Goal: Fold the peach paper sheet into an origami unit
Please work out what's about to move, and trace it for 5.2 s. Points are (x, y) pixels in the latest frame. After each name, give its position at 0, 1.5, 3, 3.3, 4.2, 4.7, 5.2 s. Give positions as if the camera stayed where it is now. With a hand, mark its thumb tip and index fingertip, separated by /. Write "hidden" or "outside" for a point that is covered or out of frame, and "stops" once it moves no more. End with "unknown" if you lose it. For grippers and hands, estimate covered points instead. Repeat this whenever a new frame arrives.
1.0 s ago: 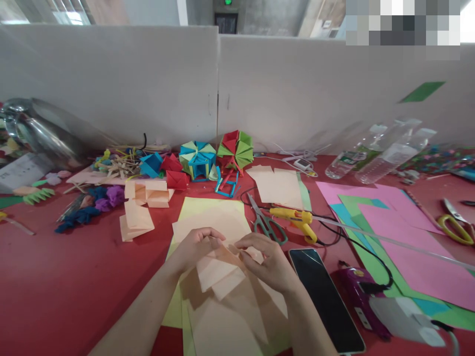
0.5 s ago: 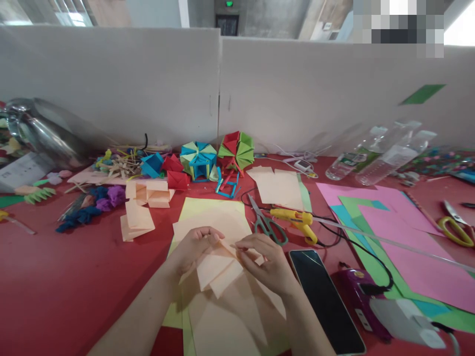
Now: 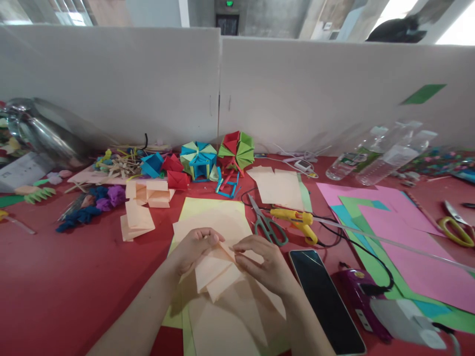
folded peach paper sheet: (219, 269) (231, 275) (233, 277) (234, 277) (233, 249) (232, 245) (232, 258)
left hand: (221, 235)/(221, 241) (228, 250)/(233, 249) (229, 246)/(216, 262) (229, 247)/(220, 264) (224, 235)/(227, 232) (223, 245)/(226, 233) (223, 248)/(227, 236)
right hand: (239, 255)/(234, 254) (252, 256)/(234, 248) (246, 256)/(236, 253) (246, 256)/(236, 258) (242, 245)/(243, 241) (235, 245)/(230, 239) (233, 251)/(231, 251)

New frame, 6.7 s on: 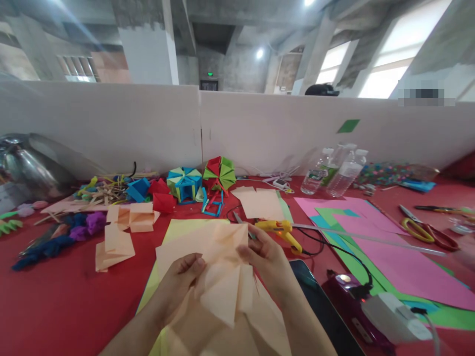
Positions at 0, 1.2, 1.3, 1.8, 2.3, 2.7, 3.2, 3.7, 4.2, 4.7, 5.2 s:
folded peach paper sheet: (224, 269) (221, 286) (222, 289) (219, 295) (216, 293) (215, 292) (214, 296) (206, 298) (206, 284) (212, 274) (213, 273)
left hand: (208, 257)/(206, 269) (217, 272)/(224, 257) (223, 281)/(230, 262) (224, 284)/(224, 275) (220, 275)/(225, 266) (217, 279)/(208, 257) (215, 267)/(214, 274) (198, 254)/(193, 260) (191, 254)/(187, 259) (194, 257)/(202, 250) (197, 263)/(205, 265)
right hand: (240, 243)/(243, 223) (229, 271)/(232, 275) (229, 274)/(230, 279) (223, 277)/(229, 265) (220, 277)/(219, 252) (221, 275)/(222, 242) (217, 277)/(221, 248) (208, 287)/(212, 255) (219, 274)/(217, 272) (229, 270)/(229, 279) (234, 266)/(233, 275)

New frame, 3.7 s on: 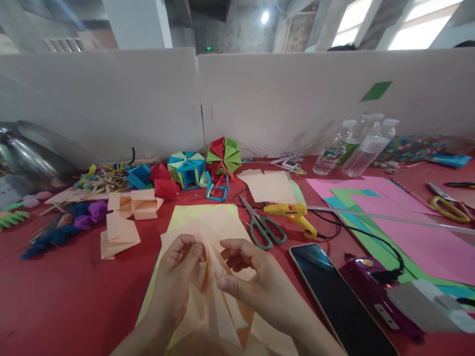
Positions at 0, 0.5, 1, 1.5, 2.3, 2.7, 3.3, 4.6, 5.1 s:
folded peach paper sheet: (215, 289) (214, 273) (220, 264) (221, 262) (226, 268) (226, 259) (221, 253) (226, 271) (221, 274)
left hand: (204, 243)/(199, 249) (197, 242)/(193, 248) (200, 245)/(209, 238) (204, 252)/(213, 254) (219, 262)/(221, 263) (221, 292)/(213, 249) (218, 257)/(213, 257) (225, 272)/(224, 265) (238, 306)/(226, 267)
right hand: (216, 278)/(220, 244) (228, 262)/(226, 261) (240, 259)/(240, 268) (245, 254)/(244, 264) (243, 253)/(237, 257) (245, 245)/(246, 254) (237, 248)/(239, 258) (229, 261)/(235, 274) (225, 263)/(236, 276)

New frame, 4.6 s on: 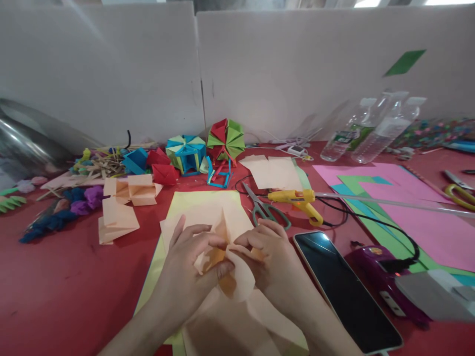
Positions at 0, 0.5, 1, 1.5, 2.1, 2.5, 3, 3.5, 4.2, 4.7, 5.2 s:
folded peach paper sheet: (229, 259) (224, 262) (239, 245) (227, 243) (232, 250) (229, 251) (229, 252) (230, 268) (219, 243) (221, 234) (215, 230)
left hand: (227, 260)/(227, 253) (241, 295)/(229, 255) (231, 272)/(213, 221) (246, 254)/(247, 243) (240, 262)/(240, 253) (231, 255)/(237, 235) (226, 250)/(235, 243) (215, 254)/(231, 256) (202, 223)/(222, 225) (196, 222)/(211, 220) (181, 221)/(218, 214)
right hand: (233, 249)/(239, 262) (228, 251)/(240, 265) (249, 224)/(264, 237) (240, 228)/(245, 233) (251, 237)/(253, 239) (256, 252)/(233, 256) (255, 244)/(239, 238) (254, 240)/(240, 236) (230, 267)/(224, 269) (244, 234)/(238, 226) (237, 237)/(228, 225)

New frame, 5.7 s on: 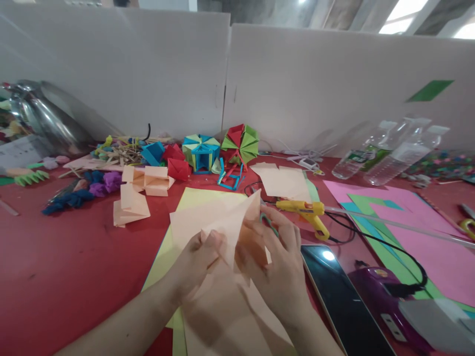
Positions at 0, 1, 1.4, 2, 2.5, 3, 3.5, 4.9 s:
folded peach paper sheet: (235, 237) (240, 263) (244, 286) (244, 299) (227, 288) (227, 276) (236, 275) (235, 268)
left hand: (221, 231)/(225, 250) (231, 240)/(240, 250) (227, 257)/(212, 263) (231, 261)/(221, 275) (224, 235)/(223, 256) (223, 229)/(217, 252) (224, 231)/(211, 257) (221, 229)/(228, 231)
right hand: (246, 241)/(245, 225) (268, 241)/(244, 236) (263, 249)/(239, 247) (263, 255)/(241, 248) (231, 263)/(224, 254) (239, 258)/(231, 244) (249, 242)/(240, 238) (241, 250)/(228, 265)

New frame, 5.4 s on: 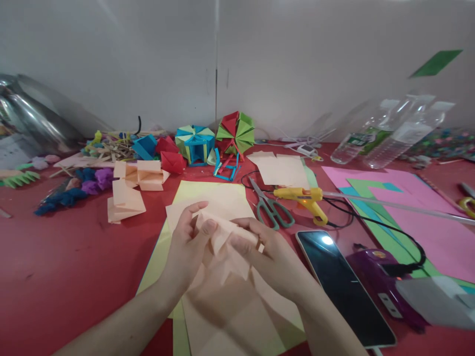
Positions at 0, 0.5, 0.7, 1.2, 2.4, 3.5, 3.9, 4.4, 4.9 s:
folded peach paper sheet: (226, 245) (231, 255) (231, 255) (228, 255) (234, 241) (231, 231) (226, 234) (229, 235) (235, 233)
left hand: (214, 217)/(207, 208) (225, 228)/(220, 225) (228, 231)/(221, 228) (212, 215)/(207, 236) (220, 231)/(224, 233) (233, 233)/(229, 225) (228, 242)/(227, 239) (231, 239)/(220, 221) (223, 234)/(219, 231)
right hand: (233, 236)/(229, 225) (245, 221)/(242, 234) (247, 221)/(243, 234) (240, 226)/(234, 232) (252, 222)/(244, 221) (259, 220)/(260, 208) (245, 237)/(244, 226) (242, 239)/(241, 239) (247, 230)/(245, 230)

